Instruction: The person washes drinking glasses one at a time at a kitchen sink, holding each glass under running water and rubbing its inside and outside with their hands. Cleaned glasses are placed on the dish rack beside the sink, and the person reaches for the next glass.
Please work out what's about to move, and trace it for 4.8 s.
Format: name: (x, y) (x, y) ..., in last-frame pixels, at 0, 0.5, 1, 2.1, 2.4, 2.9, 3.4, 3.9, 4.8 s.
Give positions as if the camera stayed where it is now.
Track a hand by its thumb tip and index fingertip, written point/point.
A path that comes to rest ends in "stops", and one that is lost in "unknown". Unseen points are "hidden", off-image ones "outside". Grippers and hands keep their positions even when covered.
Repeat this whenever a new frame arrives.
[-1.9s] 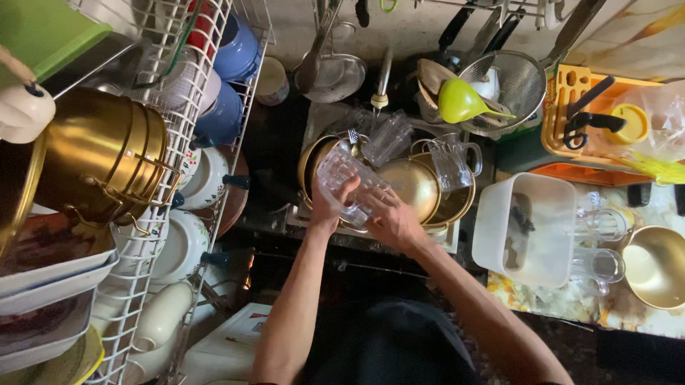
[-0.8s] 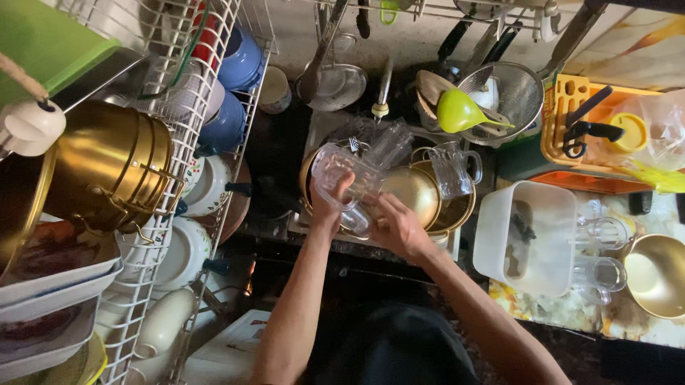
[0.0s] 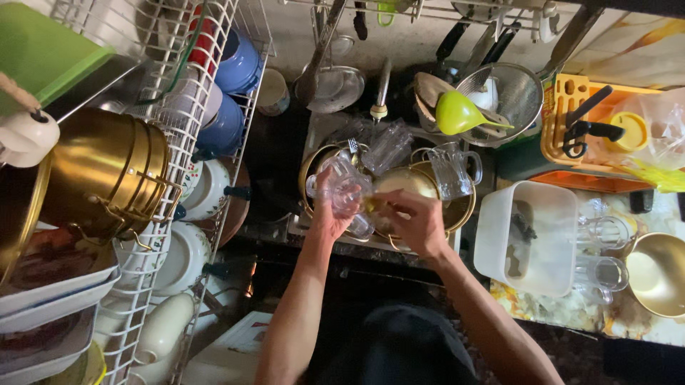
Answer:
clear ribbed glass mug: (342, 187) (339, 188) (346, 188) (354, 193) (351, 189) (349, 187) (366, 176) (360, 189) (361, 203)
small yellow-green sponge: (370, 203) (354, 196) (335, 191) hidden hidden hidden (376, 184) (364, 188) (346, 195)
left hand: (329, 168)/(350, 173) (330, 204)/(344, 169) (342, 203)/(351, 175) (362, 197)/(358, 180) (355, 189)/(345, 169) (354, 184)/(348, 165) (343, 189)/(345, 181) (365, 191)/(354, 168) (360, 199)/(356, 173)
right hand: (378, 204)/(372, 193) (389, 197)/(363, 192) (344, 250)/(338, 189) (374, 197)/(361, 199) (363, 214)/(354, 205) (354, 230)/(338, 197) (386, 197)/(377, 183) (377, 231)/(349, 206) (355, 260)/(347, 203)

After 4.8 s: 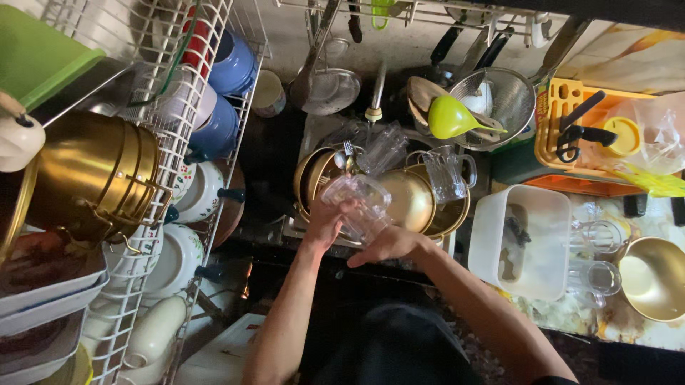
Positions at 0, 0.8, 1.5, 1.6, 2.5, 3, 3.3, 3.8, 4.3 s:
clear ribbed glass mug: (356, 204) (356, 203) (352, 184) (352, 183) (356, 190) (348, 199) (344, 181) (347, 197) (426, 231)
small yellow-green sponge: (341, 197) (340, 202) (354, 204) (359, 206) (343, 196) (334, 190) (361, 208) (393, 209) (501, 240)
left hand: (355, 201)/(352, 174) (351, 207)/(345, 169) (353, 187)/(339, 155) (356, 182)/(337, 149) (360, 182)/(352, 161) (341, 201)/(341, 162) (344, 189)/(334, 158) (322, 176)/(354, 178) (407, 206)/(422, 209)
right hand: (351, 261)/(342, 204) (344, 246)/(343, 211) (363, 201)/(355, 204) (370, 198)/(361, 208) (341, 247)/(335, 189) (366, 220)/(357, 193) (370, 197)/(362, 208) (397, 216)/(394, 202) (498, 248)/(513, 237)

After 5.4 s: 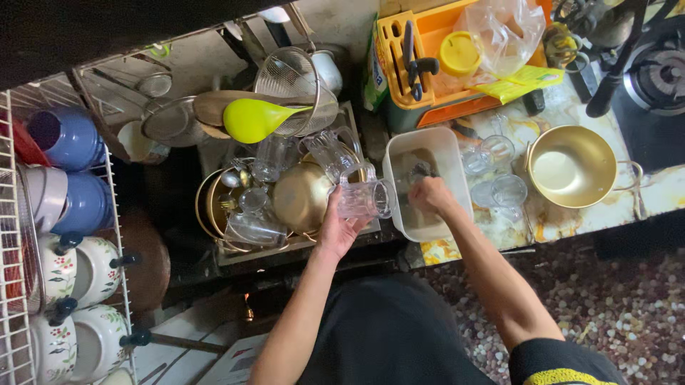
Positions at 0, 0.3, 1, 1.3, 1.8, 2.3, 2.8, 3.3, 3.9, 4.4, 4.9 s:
clear ribbed glass mug: (363, 199) (351, 195) (287, 192) (278, 197) (282, 194) (276, 192) (280, 201) (280, 199) (279, 197) (286, 206) (282, 204)
small yellow-green sponge: (418, 197) (395, 185) (308, 190) (285, 204) hidden hidden hidden (292, 202) (282, 199) (274, 197) (264, 201)
left hand: (335, 189)/(356, 188) (327, 189)/(335, 185) (260, 190)/(261, 179) (253, 192)/(260, 178) (264, 193)/(267, 184) (258, 198)/(258, 183) (258, 192)/(267, 187) (260, 220)/(248, 179) (263, 195)/(254, 170) (285, 208)/(271, 171) (281, 216)/(263, 173)
right hand: (409, 191)/(412, 193) (405, 183)/(396, 169) (326, 197)/(316, 193) (322, 231)/(290, 189) (294, 247)/(266, 225) (286, 205)/(288, 197) (292, 251)/(265, 228) (300, 210)/(292, 201) (312, 228)/(284, 226) (322, 247)/(281, 207) (297, 245)/(273, 207)

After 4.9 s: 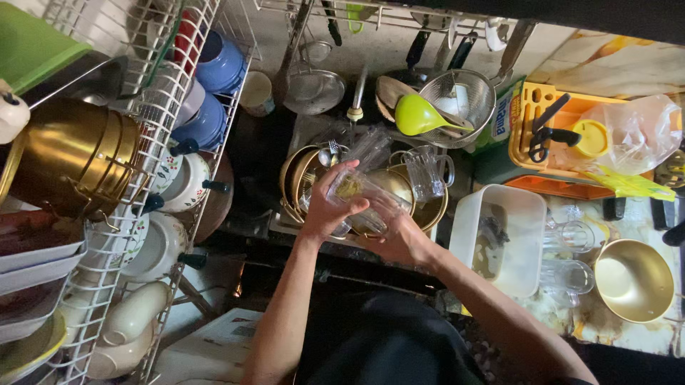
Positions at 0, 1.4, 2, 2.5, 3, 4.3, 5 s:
clear ribbed glass mug: (367, 198) (368, 212) (371, 215) (374, 209) (370, 198) (339, 202) (324, 202)
left hand: (366, 207)/(359, 164) (365, 220)/(361, 174) (367, 220)/(369, 181) (372, 218)/(370, 171) (371, 208)/(366, 167) (339, 196)/(329, 180) (310, 178)/(323, 183)
right hand: (358, 241)/(355, 197) (389, 261)/(356, 199) (373, 257)/(355, 203) (375, 254)/(360, 189) (363, 242)/(352, 202) (334, 236)/(320, 202) (330, 230)/(324, 197)

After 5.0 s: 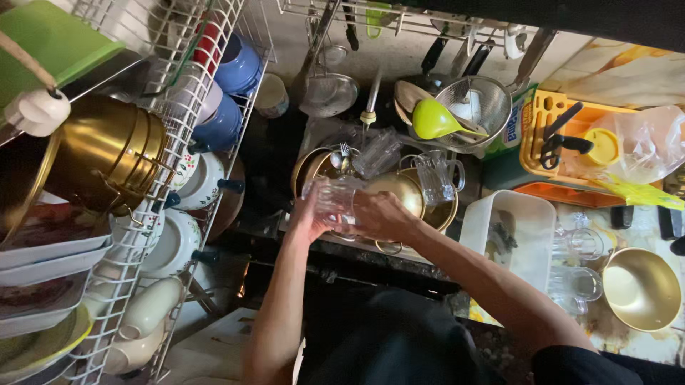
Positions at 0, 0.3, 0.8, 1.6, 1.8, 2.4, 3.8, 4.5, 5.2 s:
clear ribbed glass mug: (333, 204) (340, 208) (323, 191) (326, 195) (338, 200) (331, 198) (327, 198) (340, 199) (343, 184)
small yellow-green sponge: hidden hidden (348, 194) (373, 182) hidden hidden (335, 212) (347, 176) (341, 200)
left hand: (320, 180)/(332, 185) (335, 188)/(329, 187) (297, 179)/(316, 178) (311, 197)/(305, 189) (330, 214)/(334, 197) (323, 204)/(338, 188) (304, 201)/(329, 191) (322, 198)/(343, 191) (319, 188)/(328, 181)
right hand: (339, 232)/(333, 199) (336, 242)/(324, 202) (354, 201)/(347, 189) (382, 186)/(377, 171) (359, 189)/(348, 177) (330, 212)/(340, 164) (340, 224)/(336, 208) (347, 184)/(345, 177) (353, 203)/(343, 197)

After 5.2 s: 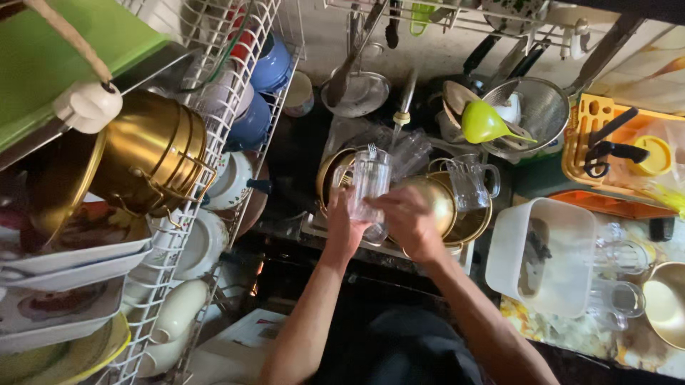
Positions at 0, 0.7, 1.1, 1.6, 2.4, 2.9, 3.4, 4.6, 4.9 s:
clear ribbed glass mug: (368, 186) (410, 221) (459, 226) (462, 242) (434, 223) (386, 213) (365, 192) (345, 196) (357, 204)
small yellow-green sponge: (369, 203) (449, 214) (511, 248) (493, 265) hidden hidden (369, 187) (372, 186) (378, 193)
left hand: (344, 190)/(352, 183) (393, 210)/(409, 211) (446, 227)/(444, 215) (449, 238)/(448, 229) (426, 228)/(427, 212) (375, 213)/(374, 198) (351, 202)/(369, 189) (377, 197)/(373, 179) (353, 192)/(374, 181)
right hand: (381, 207)/(372, 200) (456, 220)/(451, 209) (506, 248)/(515, 236) (494, 259)/(493, 255) (465, 226)/(462, 201) (393, 222)/(388, 201) (374, 222)/(368, 195) (374, 232)/(370, 192) (379, 219)/(377, 172)

